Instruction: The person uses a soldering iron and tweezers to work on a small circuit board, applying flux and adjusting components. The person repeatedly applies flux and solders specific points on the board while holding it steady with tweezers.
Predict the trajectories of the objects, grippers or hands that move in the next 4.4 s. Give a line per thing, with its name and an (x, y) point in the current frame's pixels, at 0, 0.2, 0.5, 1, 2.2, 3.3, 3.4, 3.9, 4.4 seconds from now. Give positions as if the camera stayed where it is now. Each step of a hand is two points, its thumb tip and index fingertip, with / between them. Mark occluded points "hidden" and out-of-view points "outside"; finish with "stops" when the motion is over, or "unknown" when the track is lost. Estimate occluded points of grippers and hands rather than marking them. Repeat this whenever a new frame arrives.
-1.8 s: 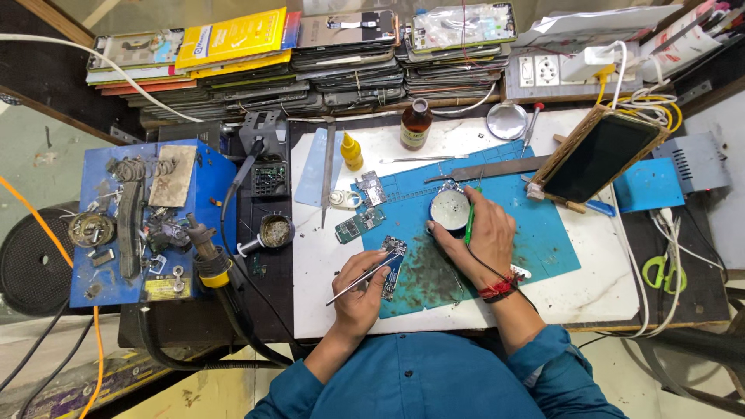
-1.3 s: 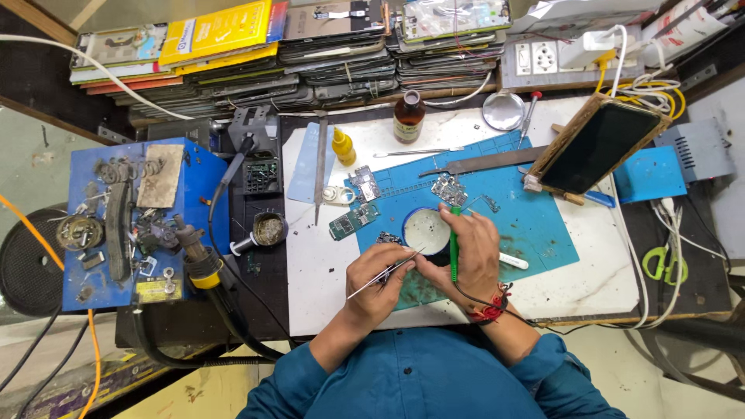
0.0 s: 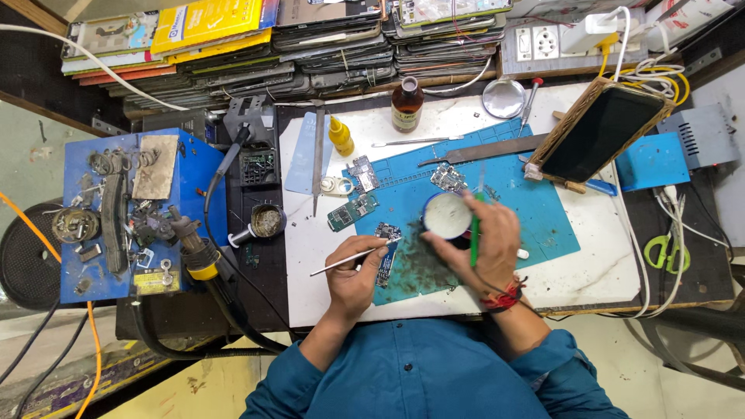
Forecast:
green soldering iron: (476, 230) (504, 216) (479, 257) (455, 278) (446, 276) stops
round blue flux tin: (447, 218) (478, 203) stops
right hand: (428, 238)/(469, 196) (454, 220)/(497, 186) (454, 241)/(467, 211) (433, 266)/(439, 261) (426, 265)/(431, 262) stops

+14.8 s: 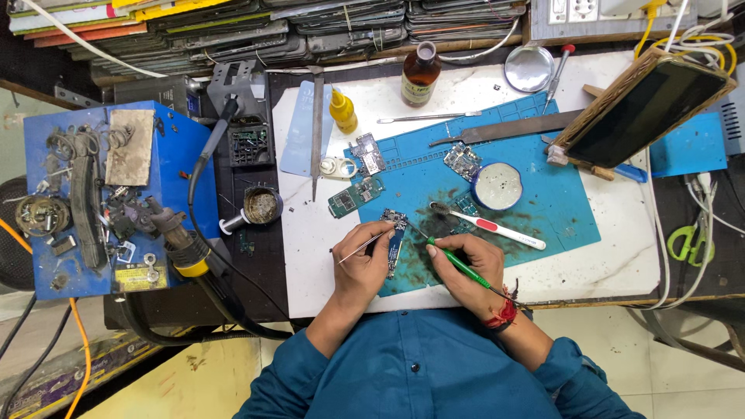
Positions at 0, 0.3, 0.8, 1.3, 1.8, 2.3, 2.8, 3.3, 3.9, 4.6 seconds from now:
green soldering iron: (454, 261) (453, 261) (451, 258) (451, 257) (452, 258) (451, 256) (452, 255) (452, 254) (466, 265) (702, 266)
metal tweezers: (364, 244) (363, 245) (362, 244) (362, 242) (362, 242) (363, 243) (363, 240) (361, 240) (345, 227) (331, 231)
left hand: (389, 231)/(390, 224) (388, 231)/(389, 223) (390, 230)/(388, 223) (390, 230)/(389, 223) (390, 229)/(390, 223) (389, 230)/(389, 223) (390, 228)/(389, 222) (388, 228)/(387, 221) (376, 220)/(372, 209) (363, 222)/(364, 219)
right hand: (432, 249)/(438, 244) (432, 249)/(438, 243) (430, 249)/(435, 242) (431, 247)/(437, 240) (432, 247)/(437, 240) (432, 247)/(437, 239) (433, 245)/(439, 237) (433, 245)/(439, 239) (440, 248)/(445, 247) (687, 252)/(708, 241)

